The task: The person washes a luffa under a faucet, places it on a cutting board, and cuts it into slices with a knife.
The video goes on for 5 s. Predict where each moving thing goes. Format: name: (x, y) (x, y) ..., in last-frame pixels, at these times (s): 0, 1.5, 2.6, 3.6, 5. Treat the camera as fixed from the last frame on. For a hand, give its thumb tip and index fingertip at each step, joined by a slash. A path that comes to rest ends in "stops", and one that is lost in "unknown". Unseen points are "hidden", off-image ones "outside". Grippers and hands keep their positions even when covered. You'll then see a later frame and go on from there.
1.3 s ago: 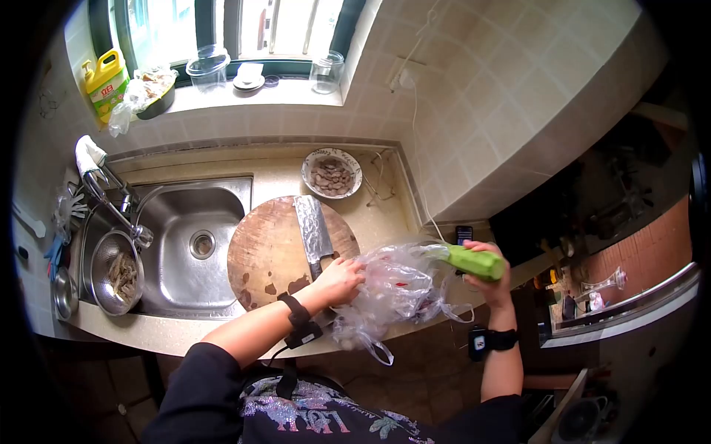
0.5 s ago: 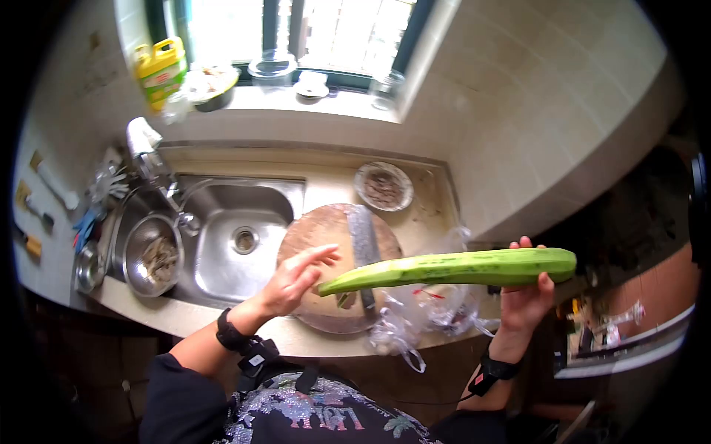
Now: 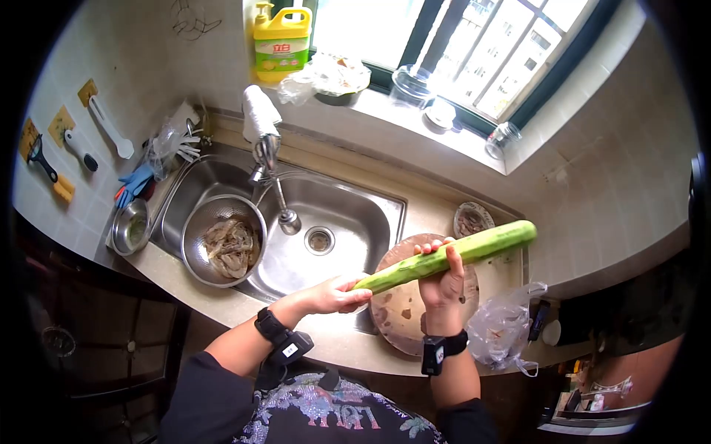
peeled green luffa: (447, 256) (395, 231) (324, 292) (311, 254) (334, 229)
left hand: (370, 292)/(377, 294) (279, 221)/(285, 223) (295, 252)/(286, 234) (307, 233)/(313, 232) (254, 171)/(268, 179)
right hand: (449, 245)/(449, 238) (377, 221)/(386, 224) (314, 284)/(317, 287) (302, 235)/(298, 233) (319, 234)/(331, 223)

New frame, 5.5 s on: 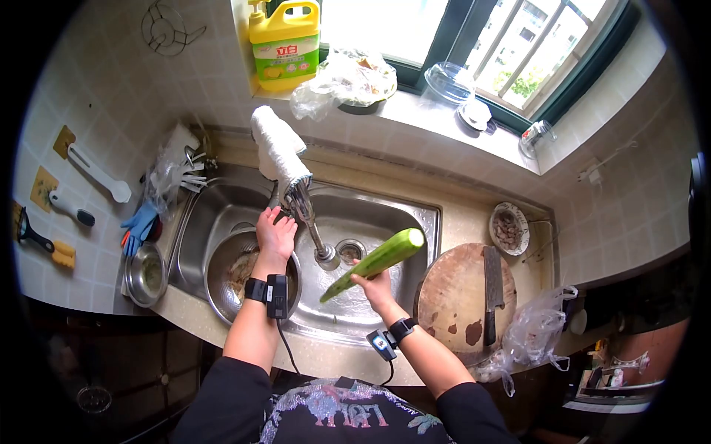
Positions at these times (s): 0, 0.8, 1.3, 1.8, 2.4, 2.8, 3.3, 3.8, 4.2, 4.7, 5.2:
peeled green luffa: (374, 263) (437, 284) (421, 307) (427, 306) (425, 306) (457, 290) (435, 279) (417, 294) (400, 290) (368, 313) (363, 310)
cleaver with black handle: (493, 289) (493, 289) (496, 286) (499, 305) (496, 304) (487, 299) (508, 313) (480, 311) (465, 299) (458, 302) (458, 302)
small luffa end pieces: hidden hidden hidden hidden hidden (498, 311) (498, 311) (498, 311) (498, 311) (484, 298) (503, 317)
left hand: (267, 203)/(279, 202) (389, 306)/(399, 288) (419, 315)/(423, 298) (440, 319)/(420, 300) (438, 321)/(421, 300) (450, 309)/(436, 304) (445, 279)/(447, 271) (426, 288)/(426, 282) (426, 295)/(421, 278) (406, 315)/(399, 294) (401, 325)/(399, 301)
right hand: (352, 273)/(359, 260) (403, 295)/(413, 284) (484, 329)/(497, 308) (494, 348)/(500, 338) (493, 346)/(498, 336) (481, 338)/(487, 331) (495, 355)/(502, 345) (472, 351)/(480, 343) (463, 339)/(474, 324) (480, 295)/(484, 291) (502, 309)/(506, 306)

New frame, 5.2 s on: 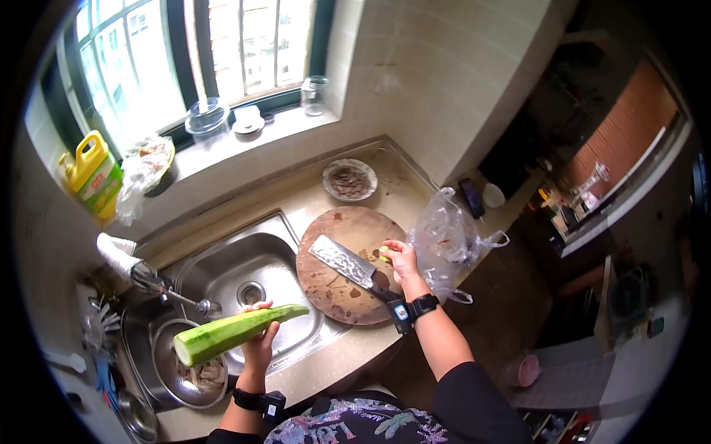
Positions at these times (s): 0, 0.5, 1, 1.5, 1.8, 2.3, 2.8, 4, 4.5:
peeled green luffa: (237, 330) (296, 313) (459, 316) (427, 363) (333, 367) (289, 285) (312, 276) (356, 276) (357, 271)
cleaver with black handle: (348, 264) (348, 264) (348, 264) (348, 264) (348, 264) (348, 264) (348, 264) (417, 230) (378, 261)
clear plastic grocery bag: (447, 238) (447, 238) (447, 238) (447, 238) (447, 238) (448, 225) (444, 225) stops
small luffa end pieces: (384, 253) (474, 390) (566, 375) hidden hidden hidden hidden hidden hidden
left hand: (279, 323)/(256, 306) (287, 289)/(283, 276) (384, 285)/(376, 272) (329, 319)/(317, 308) (297, 334)/(286, 328) (298, 304)/(287, 289) (319, 295)/(306, 276) (369, 278)/(350, 268) (356, 286)/(340, 272)
right hand: (380, 247)/(381, 242) (475, 381)/(472, 382) (560, 388)/(549, 391) (492, 345)/(488, 342) (425, 318)/(420, 304) (439, 249)/(441, 238) (446, 266)/(435, 236) (437, 260)/(434, 249) (409, 287)/(408, 271)

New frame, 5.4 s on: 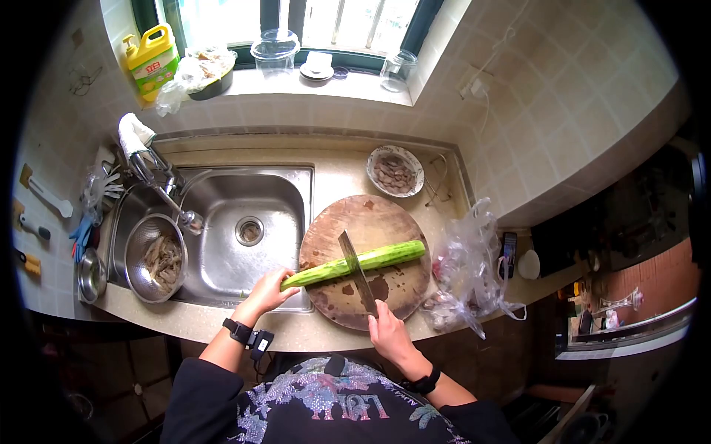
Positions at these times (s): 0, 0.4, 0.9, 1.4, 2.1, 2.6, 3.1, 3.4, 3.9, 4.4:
peeled green luffa: (355, 263) (359, 262) (362, 262) (403, 254) (395, 266) (358, 282) (358, 284) hidden hidden hidden
cleaver with black handle: (358, 272) (365, 262) (368, 263) (374, 269) (449, 277) (380, 268) (366, 267) (355, 261) (364, 275) (359, 278)
tapered luffa section: hidden hidden hidden (328, 224) (376, 225) stops
left hand: (298, 289)/(292, 276) (307, 285)/(301, 269) (311, 284)/(309, 265) (315, 236)/(312, 219) (374, 273)/(385, 252) (347, 275)/(330, 251) (354, 277)/(336, 258) unknown
right hand: (370, 316)/(376, 299) (380, 305)/(387, 290) (375, 302)/(382, 291) (384, 308)/(390, 294) (448, 313)/(450, 310) (395, 307)/(398, 294) (382, 303)/(389, 297) (374, 294)/(383, 290) (379, 311)/(387, 307) (369, 315)/(376, 311)

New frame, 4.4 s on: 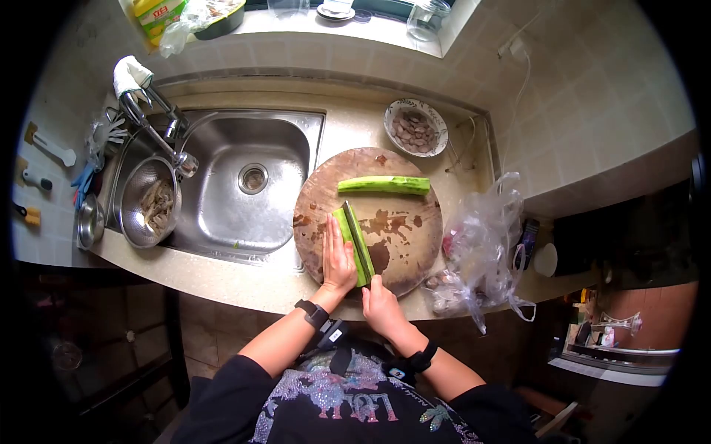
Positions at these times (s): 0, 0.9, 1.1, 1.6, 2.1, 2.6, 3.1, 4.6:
peeled green luffa: hidden (378, 239) (378, 239) (370, 253) (378, 255) (386, 253) (377, 257) (374, 253)
cleaver with black handle: (359, 242) (370, 257) (386, 264) (435, 269) (417, 256) (425, 253) (416, 259) (400, 256)
pale lengthwise luffa half: hidden (341, 249) (321, 210) (322, 195) stops
right hand: (362, 286)/(371, 282) (383, 297)/(390, 291) (400, 306)/(407, 300) (434, 311)/(437, 306) (430, 295)/(433, 283) (432, 293)/(436, 283) (427, 297)/(430, 288) (418, 291)/(423, 289)

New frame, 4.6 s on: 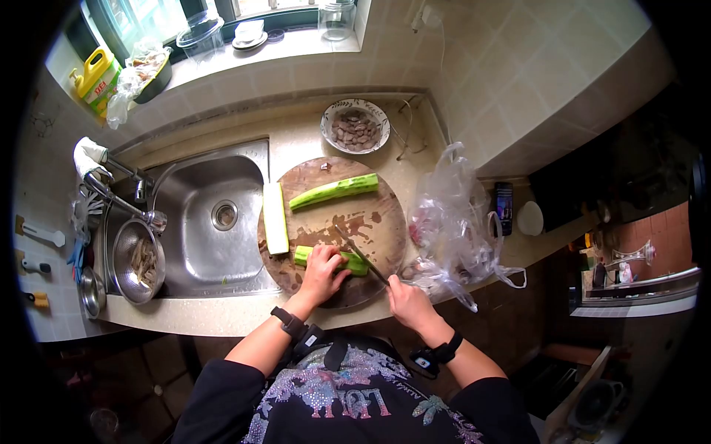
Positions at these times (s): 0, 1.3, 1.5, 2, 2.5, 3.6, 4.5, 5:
peeled green luffa: (332, 260) (331, 259) (329, 259) (327, 260) (326, 259) (324, 260) (316, 260) (314, 261)
cleaver with black handle: (362, 256) (353, 250) (358, 252) (355, 251) (352, 245) (348, 251) (337, 249) (335, 247)
left hand: (347, 270)/(343, 259) (347, 270)/(343, 259) (347, 270)/(342, 259) (347, 270)/(342, 259) (344, 268)/(339, 258) (327, 268)/(319, 250) (315, 266)/(311, 249) (308, 266)/(306, 251)
right hand: (388, 286)/(393, 283) (375, 282)/(381, 281) (379, 290)/(386, 287) (375, 286)/(382, 283) (370, 281)/(375, 279) (364, 288)/(370, 284) (356, 284)/(362, 280) (353, 281)/(360, 277)

